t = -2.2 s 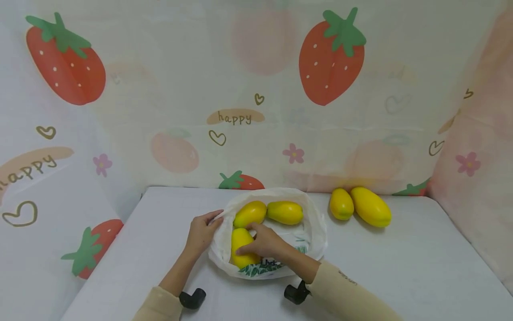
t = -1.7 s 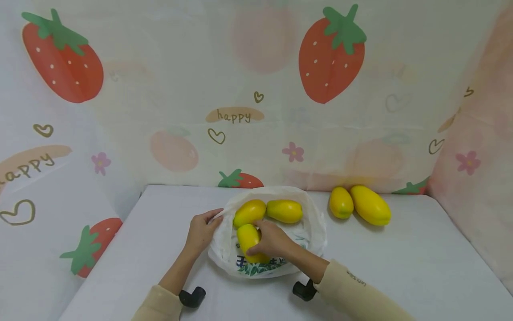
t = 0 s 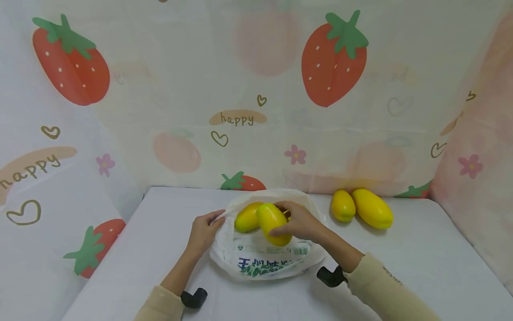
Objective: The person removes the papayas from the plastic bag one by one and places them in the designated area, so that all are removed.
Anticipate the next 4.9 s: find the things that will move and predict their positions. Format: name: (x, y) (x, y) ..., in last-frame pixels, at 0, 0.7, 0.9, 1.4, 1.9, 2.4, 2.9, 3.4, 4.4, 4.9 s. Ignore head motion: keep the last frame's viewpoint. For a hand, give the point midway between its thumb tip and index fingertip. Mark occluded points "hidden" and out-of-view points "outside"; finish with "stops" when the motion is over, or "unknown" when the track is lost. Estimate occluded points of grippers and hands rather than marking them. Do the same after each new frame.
yellow papaya: (274, 225) (290, 212) (296, 209) (312, 199) (332, 193) (347, 189) (360, 187) (373, 187) (394, 192) (403, 197)
right hand: (266, 215) (283, 204) (287, 201) (302, 192) (320, 185) (335, 182) (346, 180) (358, 181) (378, 185) (387, 189)

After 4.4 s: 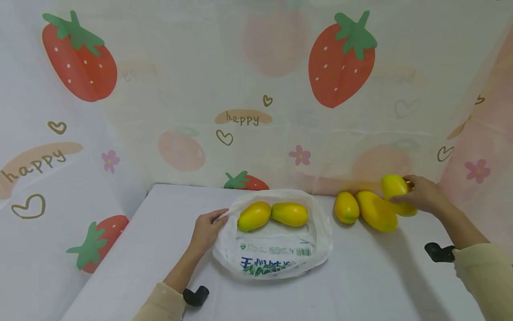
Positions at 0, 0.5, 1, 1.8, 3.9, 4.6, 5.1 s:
yellow papaya: (400, 195) (408, 200) (413, 209) (410, 219) hidden hidden (409, 221)
right hand: (383, 188) (393, 192) (397, 199) (394, 209) unknown

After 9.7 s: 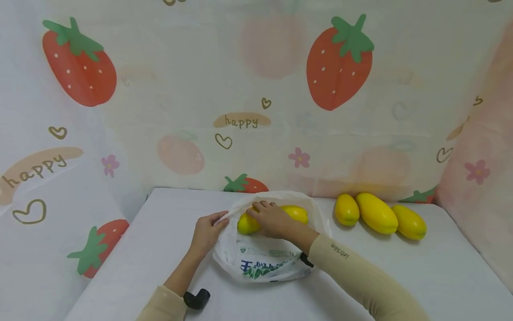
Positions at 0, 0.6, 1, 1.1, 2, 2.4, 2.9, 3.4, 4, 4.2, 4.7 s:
yellow papaya: (253, 220) (253, 221) (253, 221) (253, 221) (258, 221) (260, 220) (264, 220) (268, 216) (273, 212) (276, 211) (286, 207)
right hand: (248, 218) (247, 219) (248, 221) (248, 221) (254, 219) (257, 219) (261, 218) (265, 214) (270, 211) (273, 209) (282, 206)

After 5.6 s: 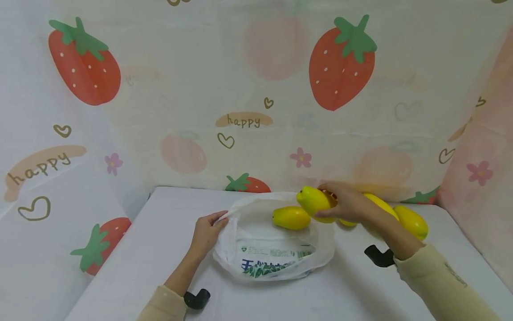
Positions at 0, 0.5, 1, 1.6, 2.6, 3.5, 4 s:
yellow papaya: (317, 204) (335, 204) (351, 209) (363, 218) (374, 231) (374, 238) (372, 239)
right hand: (308, 202) (326, 203) (338, 205) (350, 212) (362, 221) (363, 229) (361, 231)

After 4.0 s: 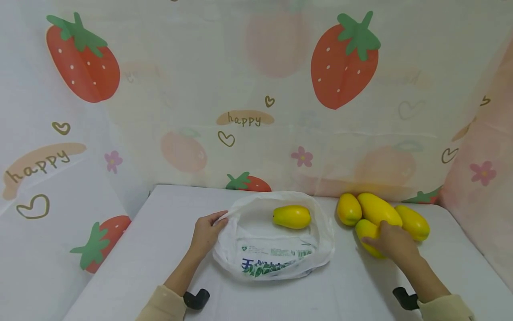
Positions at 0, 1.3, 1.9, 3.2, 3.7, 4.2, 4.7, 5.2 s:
right hand: (362, 231) (359, 221) (343, 211) (307, 205) (296, 206) (287, 210) (280, 214) (282, 214)

